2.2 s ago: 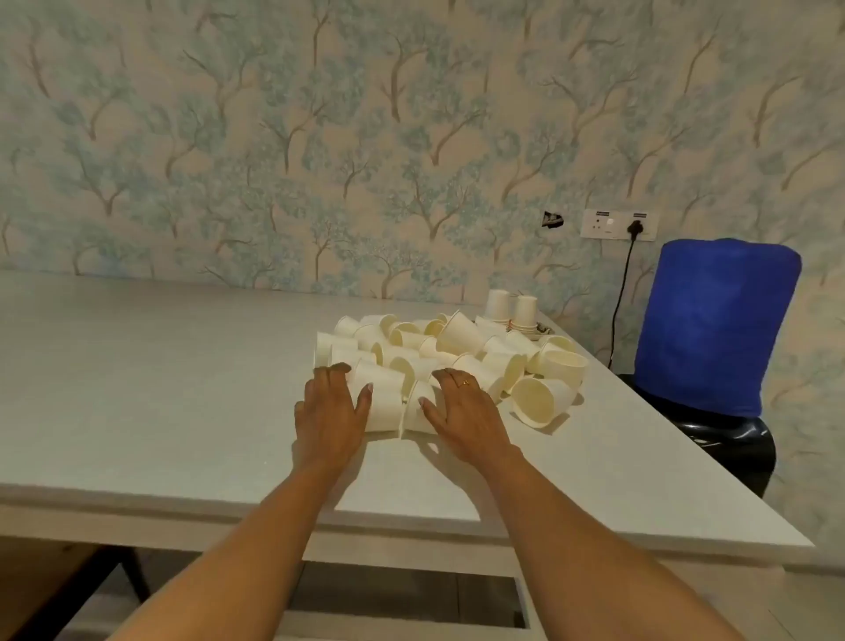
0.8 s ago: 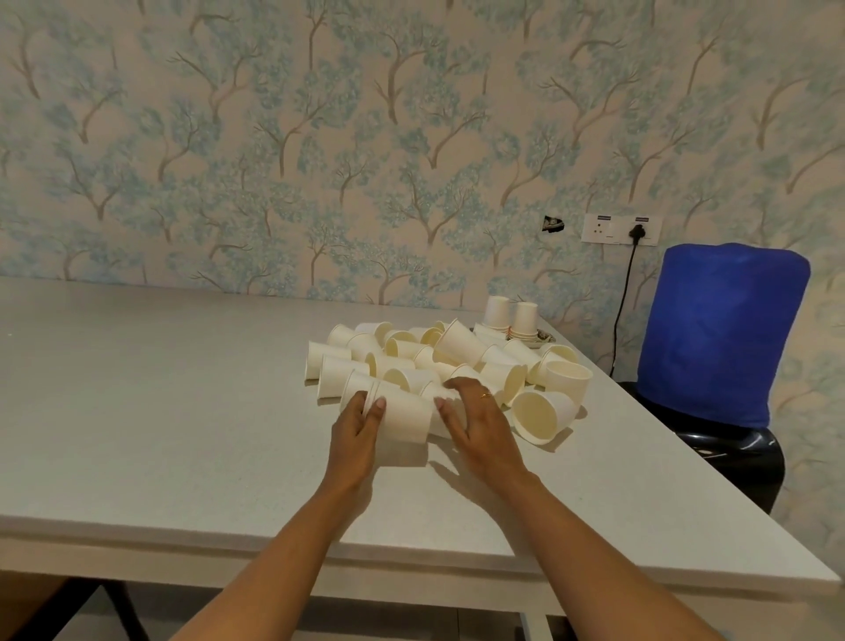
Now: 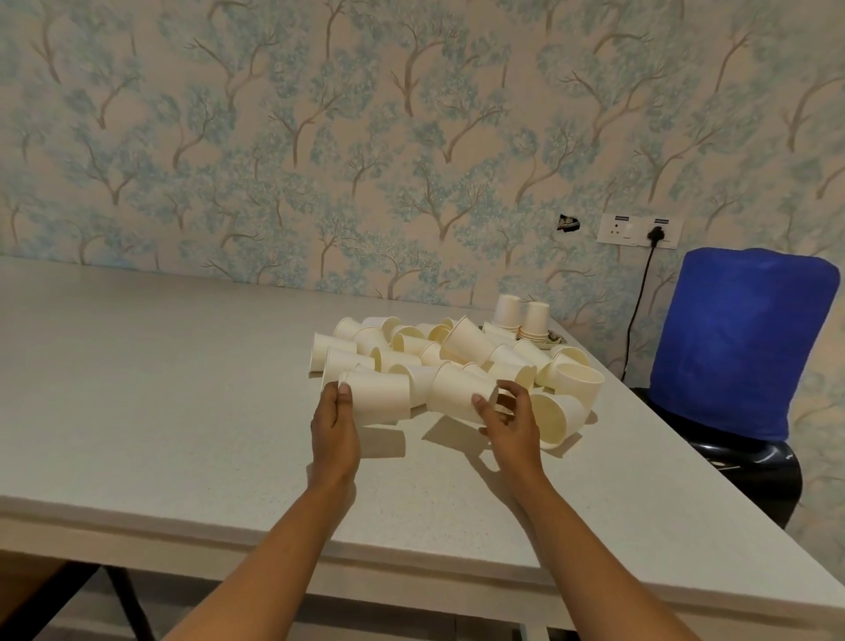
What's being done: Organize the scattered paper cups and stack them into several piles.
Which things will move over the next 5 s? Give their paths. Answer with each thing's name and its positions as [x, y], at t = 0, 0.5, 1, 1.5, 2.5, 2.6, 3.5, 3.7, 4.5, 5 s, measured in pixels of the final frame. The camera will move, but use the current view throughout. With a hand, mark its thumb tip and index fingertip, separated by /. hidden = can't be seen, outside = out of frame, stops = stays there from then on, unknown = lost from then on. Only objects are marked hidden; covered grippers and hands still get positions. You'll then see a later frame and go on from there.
stack of white paper cups: [375, 398] [406, 403] [454, 405] [453, 406] [464, 413] [465, 414] [467, 418] [465, 416] stops
white paper cup: [557, 416] [557, 416] [557, 416] [544, 417] [477, 417] hidden hidden hidden hidden hidden
white paper cup: [371, 392] [371, 392] [371, 392] [371, 392] [371, 392] [371, 392] [374, 388] [412, 390] hidden hidden
left hand: [341, 384]/[346, 371] [393, 385]/[403, 372] [429, 387]/[420, 371] [422, 386]/[423, 375] [454, 393]/[453, 370] [455, 392]/[453, 372] [345, 386]/[347, 383] [380, 381]/[386, 375] [410, 393]/[409, 388] [420, 384]/[412, 383]
right hand: [476, 395]/[496, 380] [472, 397]/[482, 383] [524, 389]/[521, 375] [523, 433]/[538, 386] [458, 442]/[471, 385] [455, 440]/[470, 383] [463, 443]/[481, 390] stops

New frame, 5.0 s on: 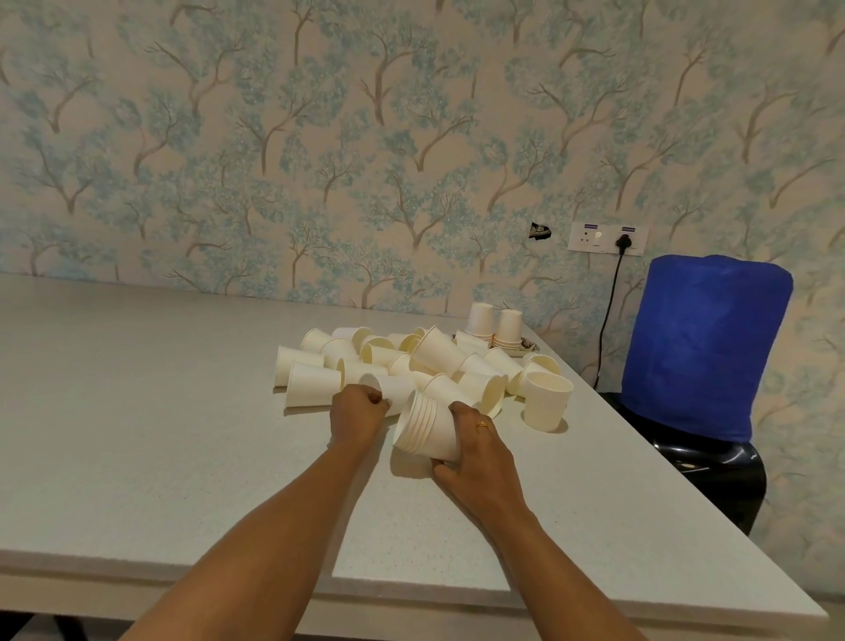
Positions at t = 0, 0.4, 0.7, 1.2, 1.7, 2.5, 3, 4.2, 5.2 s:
stack of white paper cups: [429, 427] [431, 427] [434, 426] [437, 422] [422, 419] [372, 399] [369, 395] [403, 403] [402, 380]
white paper cup: [448, 391] [448, 391] [448, 391] [448, 391] [448, 391] [435, 403] [423, 404] hidden hidden
white paper cup: [482, 391] [482, 391] [482, 391] [482, 391] [482, 391] [482, 391] [482, 391] [482, 391] [502, 385]
left hand: [388, 397]/[380, 396] [357, 370]/[362, 374] [368, 378]/[375, 382] [426, 404]/[429, 396] [421, 406]/[407, 391] [362, 382]/[340, 377] [361, 378]/[345, 376] [398, 391]/[375, 378] [397, 371]/[385, 367]
right hand: [426, 458]/[446, 402] [427, 455]/[453, 400] [426, 456]/[453, 401] [422, 451]/[451, 398] [418, 443]/[443, 395] [434, 426]/[456, 389] [441, 404]/[446, 381] [497, 392]/[506, 387] [484, 412]/[516, 371]

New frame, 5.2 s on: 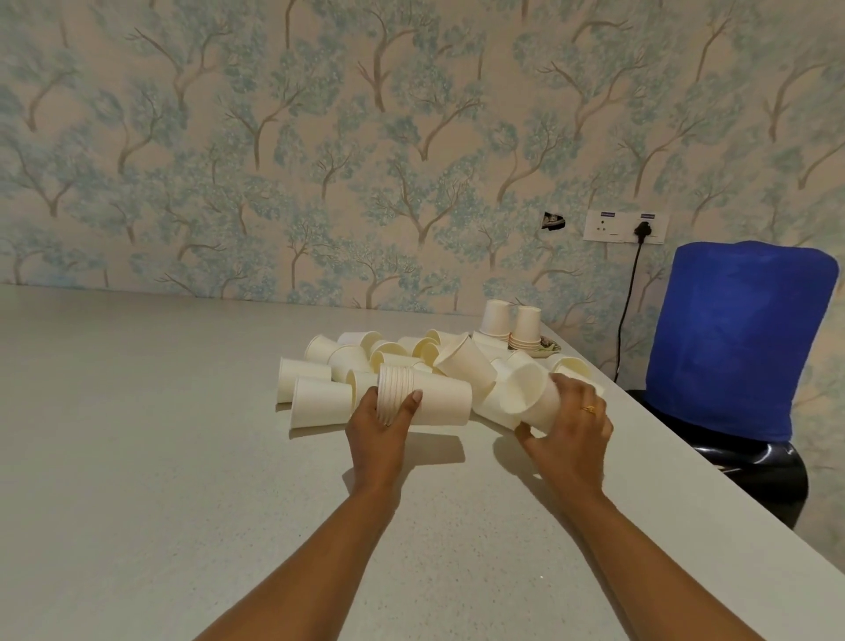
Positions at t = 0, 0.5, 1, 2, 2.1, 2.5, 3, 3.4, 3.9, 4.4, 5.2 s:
stack of white paper cups: [424, 398] [424, 396] [441, 409] [381, 384] [376, 383] [389, 386] [397, 386] [399, 385] [399, 381] [404, 380] [461, 396]
white paper cup: [532, 395] [486, 415] [466, 418] hidden hidden hidden hidden hidden hidden hidden hidden
white paper cup: [466, 363] [466, 363] [466, 363] [458, 352] [451, 358] [442, 375] hidden hidden hidden hidden hidden
white paper cup: hidden [511, 381] [511, 381] [511, 381] [511, 381] [511, 381] [511, 381] [487, 398] [496, 364] [478, 371] hidden
left hand: [418, 387]/[403, 383] [409, 384]/[402, 379] [448, 409]/[423, 384] [384, 381]/[336, 371] [378, 380]/[332, 372] [384, 381]/[357, 369] [409, 388]/[366, 370] [406, 389]/[362, 369] [405, 386]/[363, 367] [405, 387]/[370, 367] [410, 390]/[413, 396]
right hand: [515, 428]/[551, 380] [480, 457]/[488, 392] [450, 439]/[460, 386] [461, 381]/[467, 332] [459, 389]/[456, 337] [450, 399]/[436, 349] [424, 405]/[412, 355] [470, 414]/[493, 370] [482, 359]/[521, 353] [476, 357]/[496, 367] [456, 378]/[468, 382]

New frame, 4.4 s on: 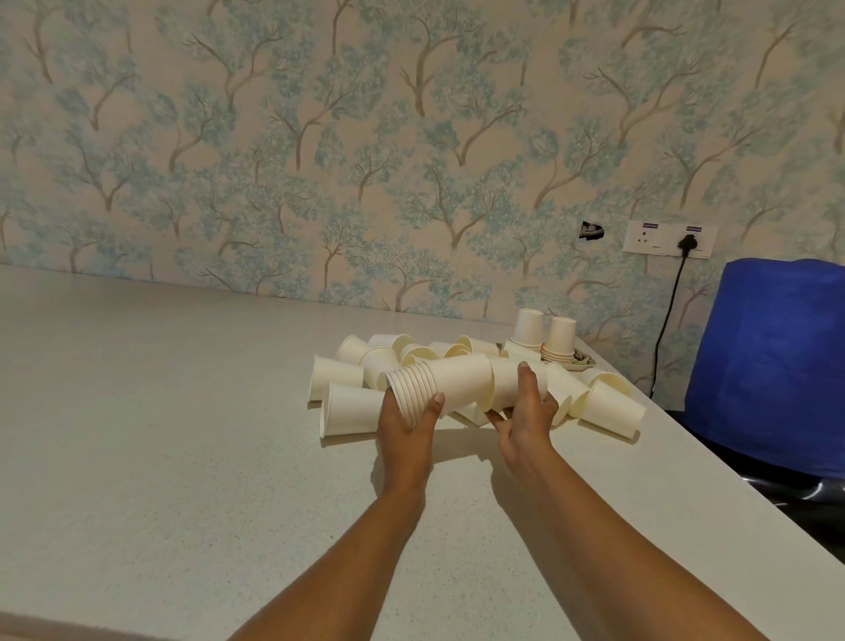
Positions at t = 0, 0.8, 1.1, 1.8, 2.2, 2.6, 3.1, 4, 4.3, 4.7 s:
stack of white paper cups: [440, 386] [497, 406] [517, 406] [512, 404] [509, 402] [503, 404] [508, 407] [522, 406] [528, 405] [512, 404]
white paper cup: [351, 410] [351, 410] [376, 406] [401, 381] [459, 394] hidden hidden hidden hidden hidden
white paper cup: [421, 396] [421, 396] [421, 396] [421, 396] [421, 396] [421, 396] [416, 394] [446, 381] [454, 384] hidden
left hand: [441, 393]/[405, 371] [447, 397]/[448, 403] [388, 393]/[363, 378] [360, 383]/[363, 377] [439, 395]/[448, 388] [455, 400]/[465, 391] [409, 406]/[379, 395] [410, 374]/[416, 387] [419, 378]/[425, 389] [460, 395]/[469, 401]
right hand: [514, 367]/[533, 378] [493, 387]/[503, 392] [518, 389]/[523, 397] [511, 389]/[515, 393] [502, 387]/[506, 390] [502, 385]/[503, 387] [505, 388]/[512, 391] [520, 386]/[524, 390] [528, 386]/[533, 392] [512, 386]/[514, 388]

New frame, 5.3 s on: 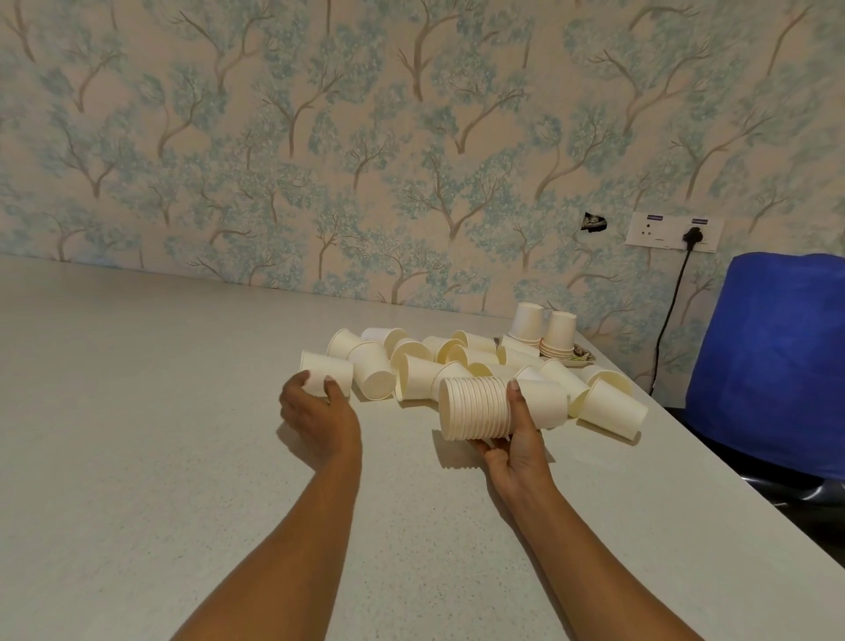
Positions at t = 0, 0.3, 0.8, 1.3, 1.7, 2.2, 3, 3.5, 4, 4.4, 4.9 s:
stack of white paper cups: [503, 407] [500, 406] [499, 407] [511, 404] [517, 402] [488, 399] [411, 384] [334, 370] [297, 367] stops
white paper cup: [326, 374] [325, 375] [335, 378] [401, 386] [437, 399] hidden hidden hidden hidden hidden hidden
left hand: [324, 382]/[303, 379] [311, 380]/[274, 374] [298, 384]/[297, 380] [360, 377]/[361, 365] [421, 388]/[415, 364] [433, 386]/[440, 387] [440, 399]/[393, 367] [366, 379]/[306, 368] [331, 384]/[260, 379] [396, 383]/[366, 343] [416, 397]/[408, 385]
right hand: [503, 388]/[512, 387] [499, 388]/[506, 386] [499, 386]/[507, 387] [510, 384]/[520, 385] [515, 381]/[532, 384] [468, 384]/[512, 373] [439, 411]/[435, 381] [431, 425]/[419, 407] [450, 411]/[445, 398] [454, 415]/[486, 378] [453, 404]/[489, 379]

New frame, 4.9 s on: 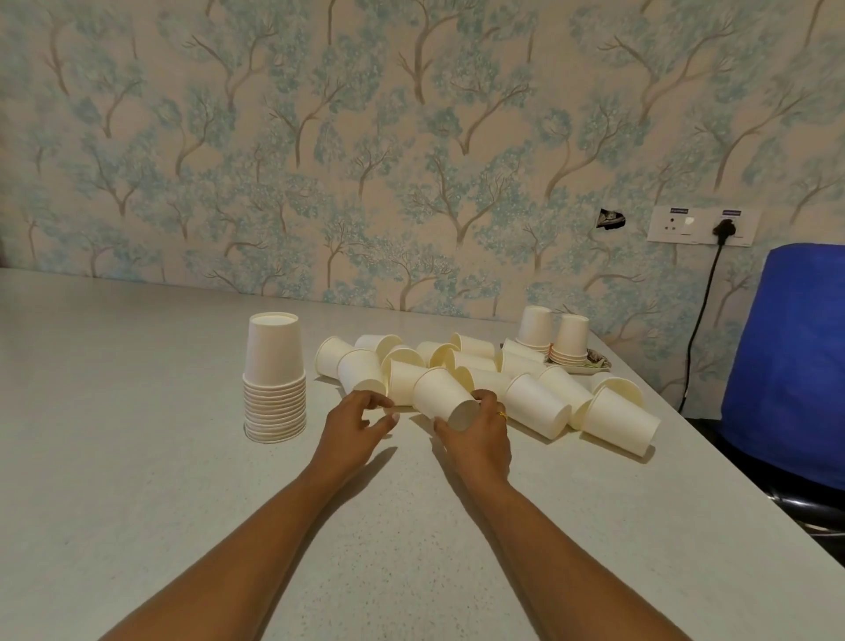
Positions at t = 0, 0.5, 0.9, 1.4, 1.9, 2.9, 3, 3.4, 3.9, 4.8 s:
white paper cup: [621, 422] [621, 422] [621, 422] [621, 422] [621, 422] [582, 421] [576, 423] [518, 415] [460, 430] hidden
white paper cup: [445, 399] [427, 395] [419, 410] [407, 393] [435, 405] [433, 413] [429, 409] [429, 405] [448, 426] [436, 420]
white paper cup: [537, 406] [537, 406] [529, 403] [522, 392] [450, 406] hidden hidden hidden hidden hidden
left hand: [395, 407]/[389, 393] [392, 391]/[396, 392] [393, 392]/[399, 393] [378, 383]/[386, 379] [407, 394]/[425, 387] [409, 396]/[419, 382] [407, 393]/[415, 378] [406, 392]/[414, 376] [425, 403]/[440, 394] [421, 403]/[426, 390]
right hand: [437, 414]/[478, 387] [430, 411]/[453, 388] [524, 422]/[556, 378] [520, 399]/[549, 375] [455, 410]/[469, 383] [568, 452]/[604, 423] [562, 453]/[589, 422] [505, 447]/[515, 406] [444, 459]/[456, 406] [528, 419]/[571, 385]

